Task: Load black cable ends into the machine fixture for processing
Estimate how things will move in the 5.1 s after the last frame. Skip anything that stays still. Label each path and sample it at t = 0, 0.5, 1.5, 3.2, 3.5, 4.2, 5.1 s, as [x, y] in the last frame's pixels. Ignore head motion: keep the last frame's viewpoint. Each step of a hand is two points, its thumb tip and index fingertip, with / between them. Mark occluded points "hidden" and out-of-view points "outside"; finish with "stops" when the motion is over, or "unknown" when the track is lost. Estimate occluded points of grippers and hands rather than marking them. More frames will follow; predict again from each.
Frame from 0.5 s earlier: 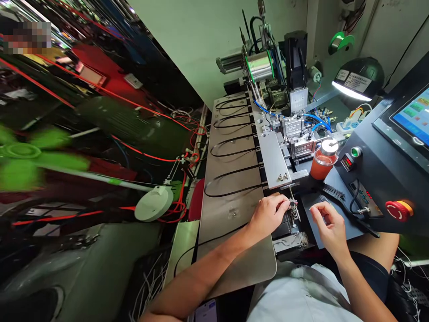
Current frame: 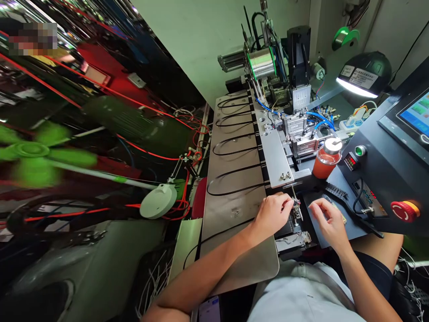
black cable: [192, 250] [195, 247] [199, 237] hidden [164, 212] [203, 221] [208, 221]
right hand: [312, 205]/[310, 213] [300, 197]/[302, 207] [307, 205]/[298, 204] [324, 218]/[319, 224] [324, 220]/[320, 226] [304, 222]/[308, 231] [315, 207]/[316, 216]

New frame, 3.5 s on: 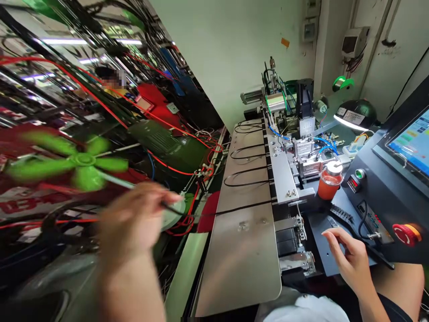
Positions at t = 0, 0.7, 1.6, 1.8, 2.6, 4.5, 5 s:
black cable: [196, 215] [217, 231] [219, 234] [219, 234] [215, 232] [223, 204] [223, 204]
left hand: [196, 193]/[204, 196] [303, 238]/[303, 244] [295, 219]/[296, 230] [295, 219]/[296, 230] [296, 222]/[299, 221] [213, 239]/[209, 239] [209, 237]/[207, 239]
right hand: [327, 238]/[324, 244] [309, 239]/[312, 250] [319, 225]/[320, 235] [318, 226]/[319, 235] [304, 216]/[307, 227] unknown

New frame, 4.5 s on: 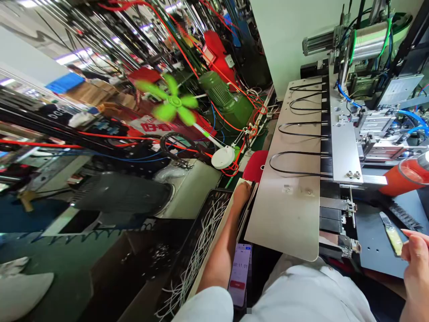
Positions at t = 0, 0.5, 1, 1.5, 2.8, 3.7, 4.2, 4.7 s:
black cable: [241, 228] [241, 224] [240, 217] [268, 195] [257, 193] [259, 193] [260, 192] [263, 194]
left hand: [253, 185]/[251, 185] [251, 183]/[249, 183] [255, 157]/[257, 156] [359, 211]/[357, 217] [345, 199]/[343, 209] [346, 199]/[343, 209] [345, 200]/[342, 204] [348, 209]/[348, 208]

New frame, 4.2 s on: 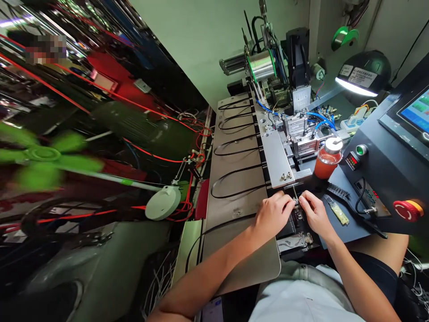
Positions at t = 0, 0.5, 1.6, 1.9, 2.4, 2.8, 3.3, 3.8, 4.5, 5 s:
black cable: [198, 239] [202, 239] [198, 236] [200, 235] [204, 229] [207, 225] [212, 218] [220, 219] [212, 217] [213, 217]
left hand: [292, 202]/[292, 206] [295, 210]/[297, 208] [282, 208]/[282, 210] [267, 205]/[270, 206] unknown
right hand: [300, 198]/[305, 208] [301, 198]/[304, 209] [319, 205]/[310, 199] [335, 215]/[330, 213] [326, 213]/[318, 220] [327, 211]/[320, 218] [312, 217]/[308, 213] [312, 213]/[309, 219] [324, 205]/[321, 213] [309, 201]/[308, 208]

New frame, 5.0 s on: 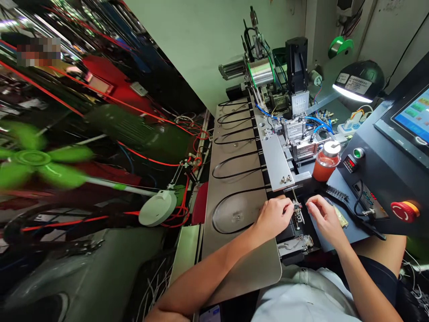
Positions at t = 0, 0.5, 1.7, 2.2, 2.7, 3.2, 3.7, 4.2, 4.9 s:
black cable: [212, 221] [207, 219] [209, 219] [210, 191] stops
black cable: hidden hidden hidden hidden [186, 277] [199, 229] [198, 234] [194, 233] [197, 236]
left hand: [290, 205]/[291, 216] [292, 207]/[293, 207] [282, 217]/[283, 219] unknown
right hand: [309, 204]/[308, 211] [301, 200]/[304, 211] unknown

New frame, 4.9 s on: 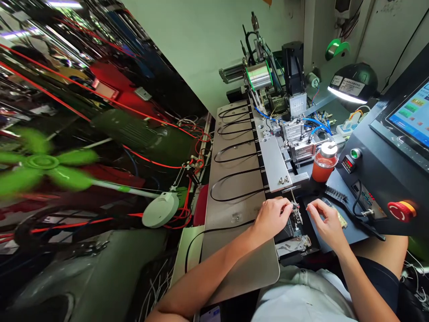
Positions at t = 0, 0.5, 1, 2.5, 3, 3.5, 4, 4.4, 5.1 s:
black cable: [196, 236] [199, 235] [199, 233] [202, 236] [203, 231] [204, 226] [204, 220] [218, 226] [210, 223]
left hand: [291, 205]/[292, 212] [291, 207]/[291, 208] [290, 212]/[296, 208] [233, 210]/[232, 223] unknown
right hand: [309, 206]/[310, 216] [298, 201]/[302, 212] [303, 200]/[304, 211] [323, 226]/[316, 233] [318, 221]/[314, 229] [318, 222]/[313, 229] [306, 220]/[309, 230] [310, 219]/[309, 227] [316, 209]/[315, 218]

